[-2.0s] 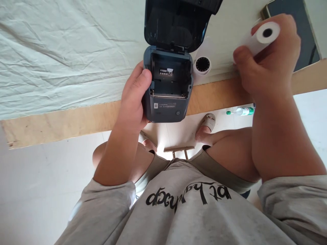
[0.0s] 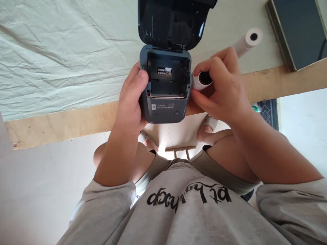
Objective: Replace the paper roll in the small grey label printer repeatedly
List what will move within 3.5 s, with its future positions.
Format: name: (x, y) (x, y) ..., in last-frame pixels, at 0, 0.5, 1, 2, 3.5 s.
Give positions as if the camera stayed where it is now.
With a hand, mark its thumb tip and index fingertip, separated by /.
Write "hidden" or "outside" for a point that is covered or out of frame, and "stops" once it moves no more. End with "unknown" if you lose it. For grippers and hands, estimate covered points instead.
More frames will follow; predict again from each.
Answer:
white paper roll with wide black core: (202, 80) (202, 80) (210, 53) (162, 90) hidden
left hand: (143, 67)/(162, 63) (143, 68)/(166, 64) (141, 67)/(161, 66) (149, 89)/(154, 62) (163, 87)/(163, 69)
right hand: (196, 91)/(195, 78) (197, 91)/(193, 79) (202, 76)/(209, 44) (173, 101)/(179, 104) (177, 100)/(179, 55)

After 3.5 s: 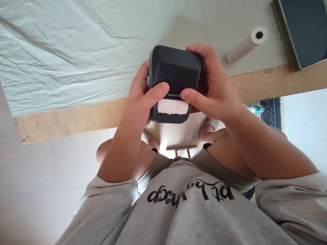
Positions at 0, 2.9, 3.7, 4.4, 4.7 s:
small grey label printer: (174, 84) (171, 77) stops
white paper roll with narrow core: (248, 45) (248, 45) (248, 43) (260, 29) (197, 61)
white paper roll with wide black core: hidden (225, 59) (205, 61) stops
left hand: (168, 83)/(169, 67) (148, 71)/(166, 66) (151, 71)/(166, 68) stops
right hand: (182, 97)/(184, 52) (206, 72)/(215, 66) (236, 61)/(247, 30) (240, 57)/outside (193, 76)/(203, 55)

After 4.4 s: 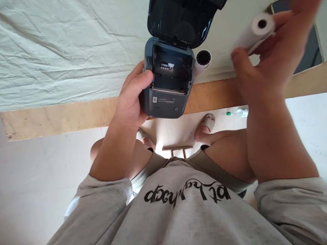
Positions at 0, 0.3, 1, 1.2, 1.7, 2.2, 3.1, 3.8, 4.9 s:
white paper roll with narrow core: (253, 35) (192, 63) (167, 81) (171, 82) hidden hidden (165, 77) hidden (170, 75)
left hand: (145, 70)/(163, 67) (146, 68)/(161, 67) (163, 92)/(156, 49) (165, 100)/(158, 47) (168, 98)/(162, 57) (159, 84)/(162, 61) (136, 60)/(161, 60) (143, 71)/(157, 65) (144, 65)/(156, 66)
right hand: (235, 61)/outside (188, 77)/(199, 57) (172, 106)/(176, 104) (202, 79)/(211, 51) (182, 91)/(188, 75) (174, 94)/(183, 56) (183, 90)/(189, 55) (182, 95)/(186, 55) (191, 63)/(184, 61)

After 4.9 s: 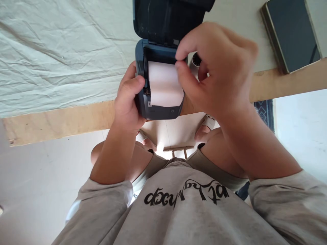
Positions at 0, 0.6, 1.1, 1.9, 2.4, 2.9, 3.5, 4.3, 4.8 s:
small grey label printer: (161, 79) (158, 81) (162, 80) (163, 80) (162, 80) (163, 82) (164, 81) (169, 81) (168, 83)
white paper roll with narrow core: (165, 77) (174, 70) (206, 58) (244, 43) stops
white paper roll with wide black core: (196, 61) (196, 61) (196, 61) (199, 65) (214, 54) (171, 65) (165, 84) hidden hidden
left hand: (139, 68)/(151, 68) (140, 69)/(154, 72) (141, 71)/(153, 70) (140, 73)/(154, 68) (141, 72)/(154, 69) (142, 75)/(156, 67) (154, 92)/(154, 52) (165, 104)/(155, 53) (158, 87)/(154, 55)
right hand: (187, 65)/(180, 62) (188, 81)/(179, 52) unknown

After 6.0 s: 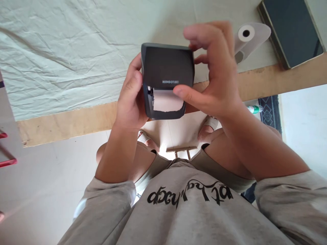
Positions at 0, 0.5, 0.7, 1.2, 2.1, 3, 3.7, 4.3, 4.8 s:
white paper roll with narrow core: (243, 37) (243, 37) (243, 37) (243, 37) (243, 37) (225, 54) (230, 54) (229, 52) (197, 47)
white paper roll with wide black core: (168, 97) (169, 77) (169, 82) (186, 59) (196, 59) stops
left hand: (137, 67)/(152, 53) (156, 78)/(159, 51) (155, 87)/(160, 53) (152, 75)/(155, 52) (150, 75)/(151, 51) (154, 73)/(154, 50) (153, 75)/(153, 51) (153, 74)/(154, 51) (159, 84)/(153, 51)
right hand: (175, 90)/(181, 40) (196, 44)/(205, 47) (180, 76)/(178, 73) (197, 77)/(185, 52) (208, 70)/(211, 38) (217, 73)/(221, 49) (228, 69)/(224, 39) (216, 67)/(222, 42) (200, 68)/(208, 38)

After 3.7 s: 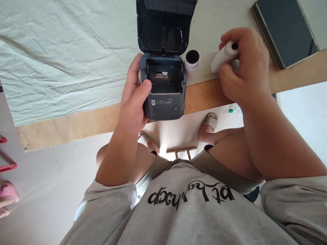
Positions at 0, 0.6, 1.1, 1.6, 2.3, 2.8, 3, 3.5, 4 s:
white paper roll with narrow core: (224, 56) (224, 54) (189, 53) (162, 71) (165, 90) hidden hidden hidden hidden
left hand: (150, 78)/(148, 55) (150, 78)/(150, 55) (156, 87)/(148, 55) (154, 94)/(145, 56) (167, 110)/(150, 54) (165, 108)/(149, 56) (155, 92)/(152, 67) (156, 100)/(150, 58) (157, 104)/(150, 62)
right hand: (224, 70)/(219, 41) (213, 68)/(217, 43) (195, 71)/(201, 42) (173, 78)/(168, 79) (192, 75)/(193, 36) (192, 89)/(189, 72) (182, 98)/(179, 72) (173, 103)/(173, 62) (171, 106)/(170, 67)

